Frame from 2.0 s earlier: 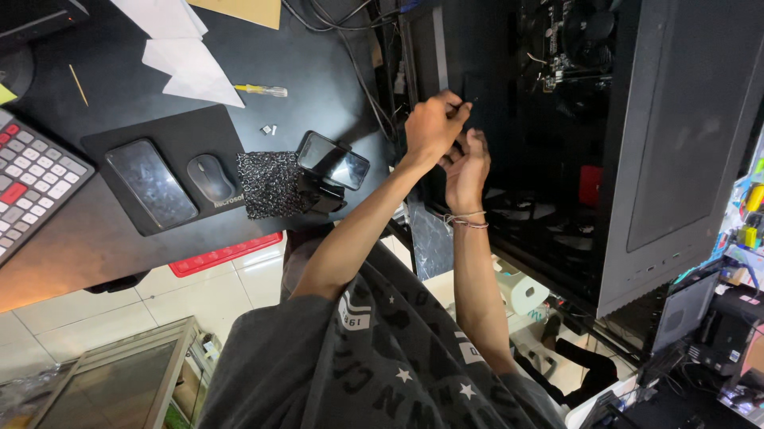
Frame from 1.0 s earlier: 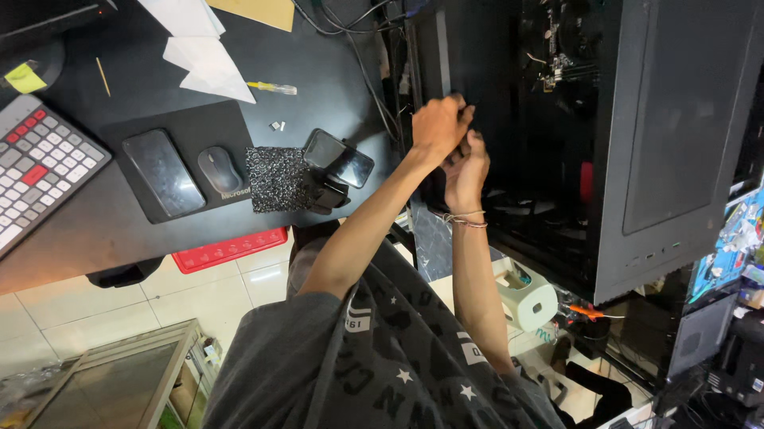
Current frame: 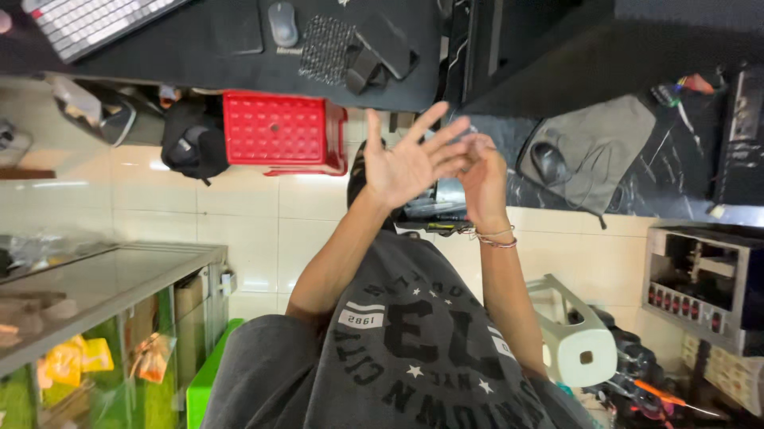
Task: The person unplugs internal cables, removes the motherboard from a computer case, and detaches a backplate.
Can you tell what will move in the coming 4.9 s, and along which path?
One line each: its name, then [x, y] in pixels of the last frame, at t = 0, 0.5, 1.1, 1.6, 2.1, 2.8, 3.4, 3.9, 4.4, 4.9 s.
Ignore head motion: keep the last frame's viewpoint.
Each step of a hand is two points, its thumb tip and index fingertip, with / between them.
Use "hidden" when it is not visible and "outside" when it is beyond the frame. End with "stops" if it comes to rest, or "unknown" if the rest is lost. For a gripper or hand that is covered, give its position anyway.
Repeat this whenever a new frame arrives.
left hand: [365, 112]/[447, 102] [404, 153]/[495, 193] [455, 187]/[545, 228] [574, 245]/[659, 292] [683, 398]/[721, 365] [535, 338]/[546, 323] [424, 354]/[450, 350] [449, 360]/[451, 357] [448, 356]/[445, 350] [446, 356]/[444, 350]
right hand: [482, 143]/[470, 139] [547, 215]/[471, 172] [586, 294]/[538, 226] [696, 352]/[642, 284] [758, 361]/[695, 298] [594, 385]/[570, 350] [482, 361]/[466, 349] [460, 344]/[459, 342] stops

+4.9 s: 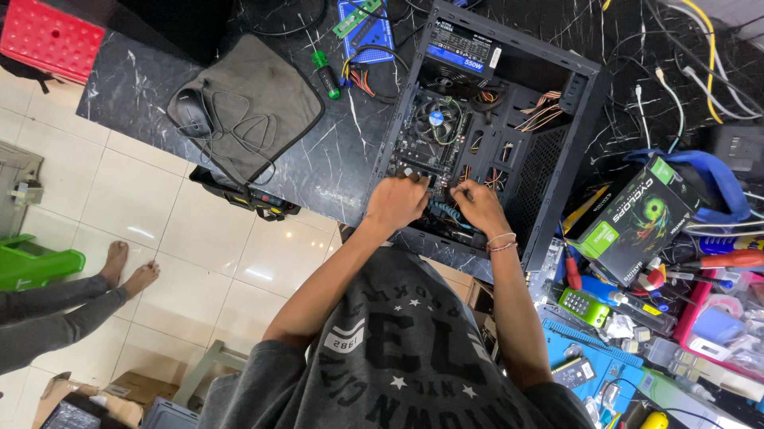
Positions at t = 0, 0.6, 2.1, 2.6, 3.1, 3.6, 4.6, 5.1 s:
left hand: [425, 195]/[420, 188] [433, 194]/[437, 159] [431, 217]/[412, 195] [434, 218]/[413, 210] [421, 213]/[408, 193] [465, 180]/[450, 157] [441, 161]/[432, 120] [441, 154]/[433, 122]
right hand: [451, 194]/[452, 196] [459, 181]/[453, 178] [451, 189]/[449, 196] [451, 190]/[449, 189] [454, 185]/[450, 187] [459, 155]/[470, 152] [453, 154]/[460, 147] [463, 141]/[460, 149]

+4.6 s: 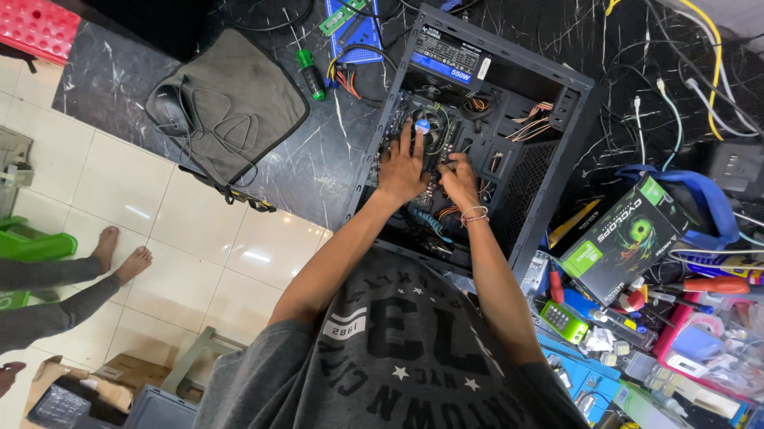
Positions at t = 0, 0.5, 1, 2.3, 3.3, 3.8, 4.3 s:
left hand: [427, 174]/[419, 131] [427, 167]/[420, 134] [438, 162]/[437, 166] [412, 223]/[407, 217] [492, 163]/[492, 161] [449, 120]/[441, 121] [417, 146]/[438, 98]
right hand: [441, 165]/[449, 157] [451, 154]/[448, 161] [453, 158]/[455, 170] [441, 194]/[446, 196] [474, 177]/[485, 173] [475, 156]/[480, 162] [488, 136]/[494, 136]

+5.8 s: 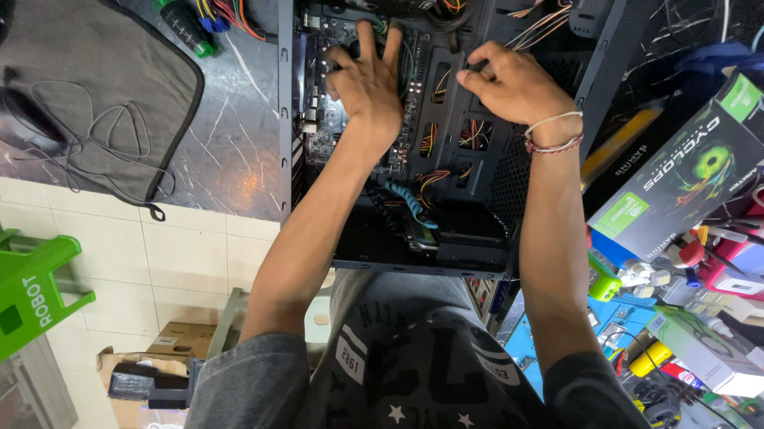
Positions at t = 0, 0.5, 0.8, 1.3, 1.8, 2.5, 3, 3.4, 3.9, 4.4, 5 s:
motherboard with CPU fan: [364, 98] [374, 101] [384, 110] [387, 114] [387, 116] [386, 118] [391, 113] [387, 112] [384, 110] [405, 116] [459, 220]
left hand: [360, 97]/[388, 27] [368, 102]/[400, 54] [379, 110]/[404, 55] [379, 115]/[406, 62] [385, 117]/[405, 67] [400, 123]/[406, 61] [399, 106]/[416, 51] [388, 108]/[415, 46] [382, 106]/[402, 58] [456, 109]/[465, 75] [407, 279]/[509, 208]
right hand: [461, 76]/[471, 64] [461, 74]/[471, 62] [464, 76]/[469, 64] [462, 77]/[470, 65] [461, 78]/[469, 67] [460, 79]/[468, 67] [464, 76]/[472, 64] [456, 84]/[465, 72] [445, 91]/[451, 101] [467, 126]/[464, 128] [554, 201]/[474, 148]

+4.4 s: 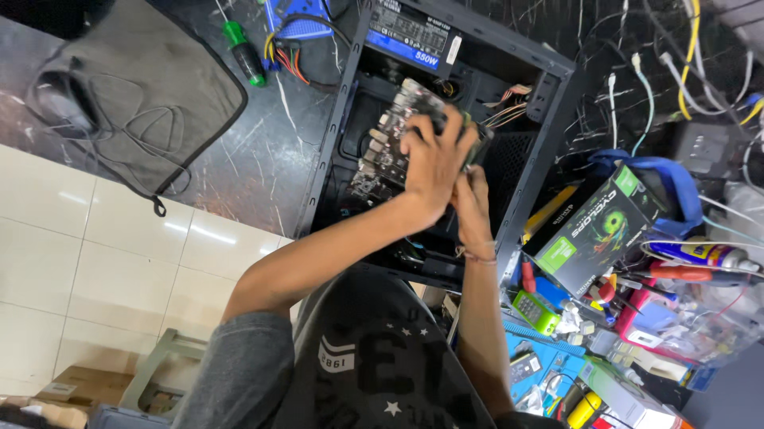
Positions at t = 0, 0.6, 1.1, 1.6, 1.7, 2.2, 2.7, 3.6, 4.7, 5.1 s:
motherboard with CPU fan: [418, 149] [456, 217] [415, 219] [332, 194] [313, 194] [283, 195] [260, 199] [260, 200] [283, 193] [182, 176]
left hand: [456, 148]/[465, 126] [422, 249]/[513, 169] [237, 235]/[242, 251] [230, 237]/[232, 240] [219, 245]/[223, 248] [222, 161]/[241, 156] [228, 167]/[239, 154] [223, 177]/[230, 158] [206, 175]/[213, 156] [125, 166]/[121, 144]
right hand: [459, 165]/[454, 169] [523, 210]/[468, 173] [482, 215]/[427, 183] [390, 177]/[333, 159] [374, 174]/[318, 159] [375, 182]/[314, 149] [301, 185]/[270, 147] [320, 180]/[268, 148] [377, 163]/[355, 152] [210, 140]/[264, 130]

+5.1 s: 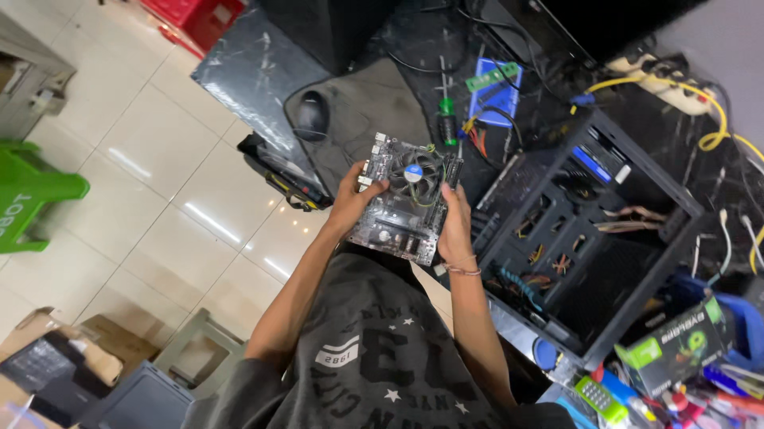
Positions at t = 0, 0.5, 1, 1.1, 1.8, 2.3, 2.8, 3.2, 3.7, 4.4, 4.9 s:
motherboard with CPU fan: [406, 199] [420, 151] [388, 134] [376, 131] [405, 137] [403, 129] [377, 128] [385, 129] [379, 125] [371, 120] [372, 113]
black wired mouse: [312, 116] [312, 116] [306, 107] [306, 103] [310, 117] [300, 102] [303, 105] [312, 104] [314, 106] [302, 92] [302, 92]
left hand: [387, 183]/[378, 165] [365, 140]/[370, 127] [322, 134]/[323, 128] [311, 127]/[310, 121] [336, 165]/[335, 145] [311, 135]/[314, 131] [303, 125]/[294, 118] [321, 124]/[306, 118] [325, 128]/[305, 116] [307, 93]/[302, 70] [348, 134]/[346, 109]
right hand: [444, 183]/[460, 183] [446, 145]/[458, 134] [409, 117]/[416, 106] [397, 111]/[404, 101] [430, 114]/[432, 110] [432, 104]/[433, 103] [401, 104]/[407, 100] [410, 104]/[416, 100] [404, 99]/[410, 95] [395, 118]/[412, 104] [368, 159]/[398, 129]

